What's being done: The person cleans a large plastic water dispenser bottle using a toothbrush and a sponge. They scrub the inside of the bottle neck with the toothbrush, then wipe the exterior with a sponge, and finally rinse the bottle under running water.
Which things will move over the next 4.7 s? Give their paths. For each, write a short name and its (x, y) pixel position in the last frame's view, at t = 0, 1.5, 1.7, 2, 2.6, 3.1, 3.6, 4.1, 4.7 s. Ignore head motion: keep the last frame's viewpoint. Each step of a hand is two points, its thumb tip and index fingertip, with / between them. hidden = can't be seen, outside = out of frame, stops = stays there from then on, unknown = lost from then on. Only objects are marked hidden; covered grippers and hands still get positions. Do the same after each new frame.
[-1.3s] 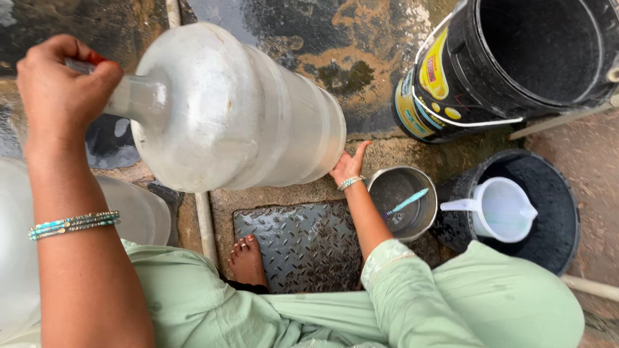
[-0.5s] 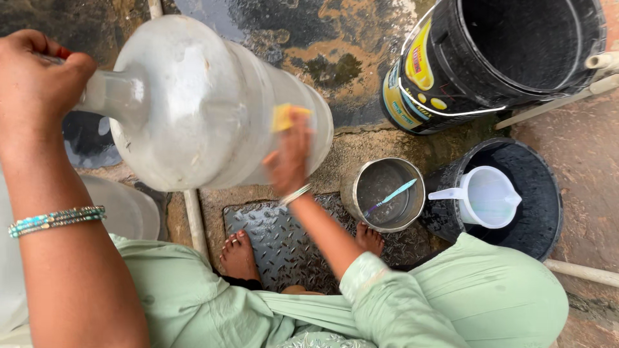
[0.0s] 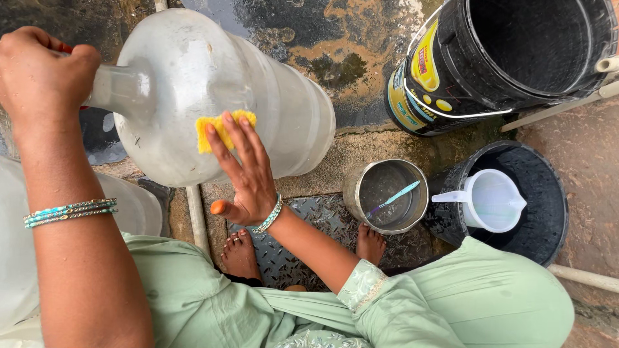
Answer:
large clear plastic water bottle: (215, 104) (228, 106) (226, 102) (225, 105) (218, 108) (211, 104) (202, 106) (210, 105) (219, 107)
yellow sponge: (222, 130) (313, 102) (235, 110) (335, 121) (255, 45) (258, 55) (239, 69) (197, 140) (206, 133)
left hand: (74, 68)/(66, 64) (120, 58)/(76, 49) (120, 53)/(96, 47) (120, 50)/(96, 47) (127, 50)/(103, 46) (139, 51)/(117, 45) (147, 55)/(118, 35) (151, 39)/(133, 40) (101, 31)/(85, 31)
right hand: (236, 196)/(237, 141) (304, 115)/(312, 97) (237, 170)/(245, 113) (325, 122)/(335, 109) (288, 45)/(258, 34) (269, 93)/(264, 53) (223, 109)/(230, 55) (175, 202)/(182, 131) (183, 205)/(190, 135)

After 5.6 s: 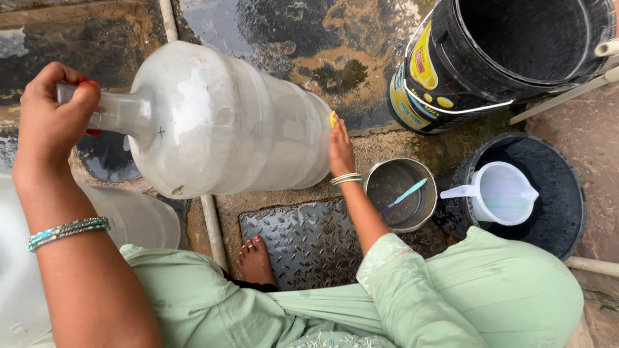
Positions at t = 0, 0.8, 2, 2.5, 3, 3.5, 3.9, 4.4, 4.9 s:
large clear plastic water bottle: (224, 126) (230, 125) (223, 122) (229, 127) (229, 120) (232, 116) (232, 119) (228, 116) (224, 111)
yellow sponge: (333, 120) (297, 106) hidden (347, 123) (253, 114) (274, 101) (340, 111) (288, 128) (246, 120)
left hand: (91, 87)/(90, 91) (98, 86)/(89, 83) (89, 89)/(91, 77) (110, 94)/(78, 95) (115, 94)/(76, 96) (121, 90)/(92, 85) (119, 89)/(93, 84) (127, 84)/(106, 69) (150, 71)/(134, 67)
right hand: (328, 126)/(331, 110) (300, 123)/(299, 107) (363, 118)/(334, 123) (362, 125)/(347, 121) (265, 166)/(265, 122) (278, 153)/(282, 115) (340, 108)/(336, 103) (274, 171)/(291, 133) (244, 182)/(248, 127)

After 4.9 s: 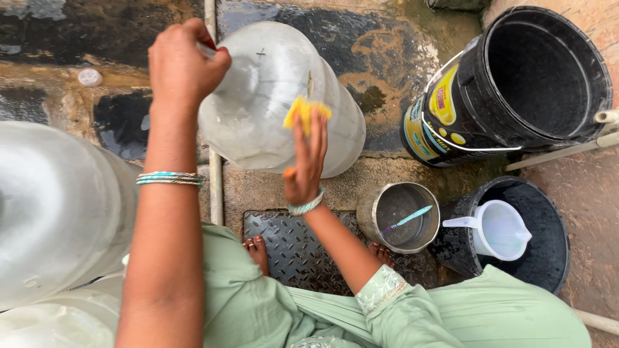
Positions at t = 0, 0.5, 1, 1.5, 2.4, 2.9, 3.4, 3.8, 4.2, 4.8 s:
large clear plastic water bottle: (279, 102) (269, 111) (259, 112) (268, 105) (282, 97) (286, 94) (280, 102) (277, 102) (276, 111) (277, 111)
yellow sponge: (306, 113) (274, 39) (282, 43) (191, 85) (316, 97) (318, 102) (339, 97) (360, 101) (366, 140) (335, 122)
left hand: (220, 52)/(206, 46) (222, 59)/(209, 51) (244, 68)/(225, 47) (264, 64)/(237, 38) (222, 68)/(203, 53) (208, 58)/(196, 53) (190, 74)/(176, 68) (185, 71)/(171, 70) (182, 65)/(168, 63) (179, 63)/(163, 65)
right hand: (295, 172)/(303, 121) (269, 57)/(273, 43) (261, 73)/(272, 39) (174, 139)/(191, 87) (304, 150)/(323, 107) (314, 154)/(322, 113) (335, 119)/(344, 96) (374, 93)/(355, 87) (393, 128)/(356, 133) (317, 150)/(337, 119)

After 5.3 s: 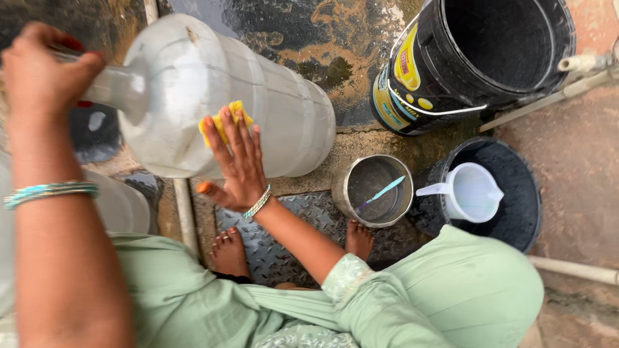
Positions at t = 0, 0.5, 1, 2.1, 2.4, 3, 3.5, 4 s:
large clear plastic water bottle: (221, 102) (195, 116) (164, 111) (164, 101) (162, 99) (152, 118) (190, 124) (216, 141)
yellow sponge: (223, 124) (311, 125) (260, 149) hidden hidden (274, 144) (290, 98) (212, 134)
left hand: (93, 61)/(66, 46) (104, 68)/(68, 54) (244, 96)/(225, 74) (243, 87)/(226, 69) (244, 87)/(227, 68) (239, 86)/(219, 68) (239, 93)/(224, 76) (190, 128)/(162, 111)
right hand: (215, 180)/(232, 125) (291, 126)/(299, 127) (245, 168)/(269, 135) (284, 130)/(260, 131) (288, 128)/(265, 128) (292, 139)/(266, 136) (278, 112)/(296, 87) (222, 159)/(218, 128)

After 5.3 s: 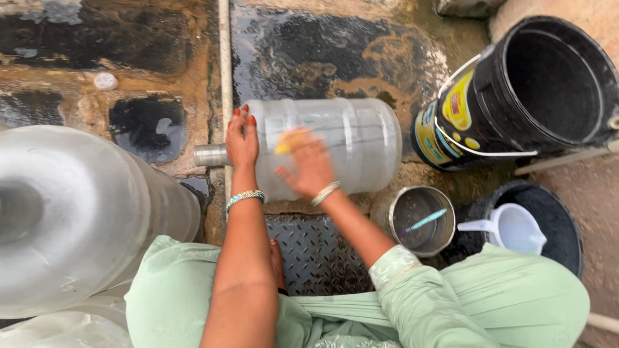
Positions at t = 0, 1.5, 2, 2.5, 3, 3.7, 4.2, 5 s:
large clear plastic water bottle: (311, 148) (323, 157) (321, 153) (326, 151) (348, 138) (329, 148) (328, 147) (320, 144)
yellow sponge: (289, 143) (355, 114) (400, 127) (313, 157) (433, 134) (296, 140) (362, 119) (406, 115)
left hand: (252, 118)/(246, 107) (267, 112)/(271, 114) (282, 126)/(272, 112) (281, 126)/(272, 112) (297, 151)/(272, 140) (273, 130)/(260, 125) (268, 127)/(260, 121) (267, 132)/(241, 124)
right hand: (288, 164)/(303, 134) (339, 126)/(343, 121) (386, 134)/(399, 119) (304, 183)/(315, 154) (410, 131)/(422, 126) (291, 161)/(297, 131) (335, 144)/(358, 121) (395, 113)/(407, 118)

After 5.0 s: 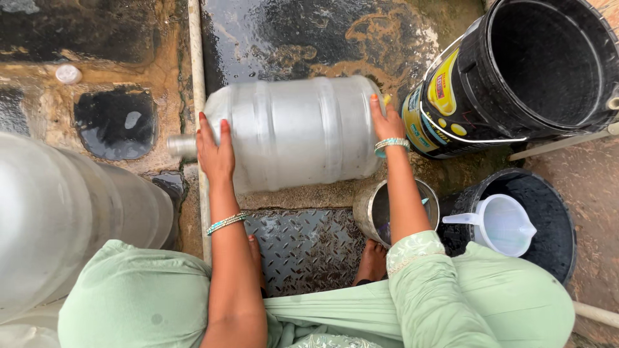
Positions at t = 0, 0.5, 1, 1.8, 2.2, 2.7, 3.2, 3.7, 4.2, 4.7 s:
large clear plastic water bottle: (290, 133) (295, 147) (297, 144) (293, 139) (291, 126) (294, 132) (295, 125) (289, 124) (298, 127) (296, 126)
yellow sponge: (387, 100) (242, 132) (303, 127) (248, 175) (311, 144) (384, 108) (369, 89) (357, 86) (266, 135) (256, 158)
left hand: (227, 122)/(201, 114) (223, 123)/(209, 113) (226, 122)/(214, 113) (220, 115)/(209, 107) (210, 127)/(208, 123) (247, 115)/(227, 103) (246, 113)/(227, 95) (212, 115)/(221, 96) (197, 114)/(223, 97) (202, 113)/(225, 97)
right hand: (372, 98)/(390, 103) (246, 152)/(250, 132) (281, 158)/(295, 133) (244, 213)/(242, 181) (378, 129)/(377, 133) (361, 120)/(390, 103) (336, 92)/(366, 83) (334, 108)/(348, 93) (261, 166)/(269, 136) (254, 187)/(260, 153)

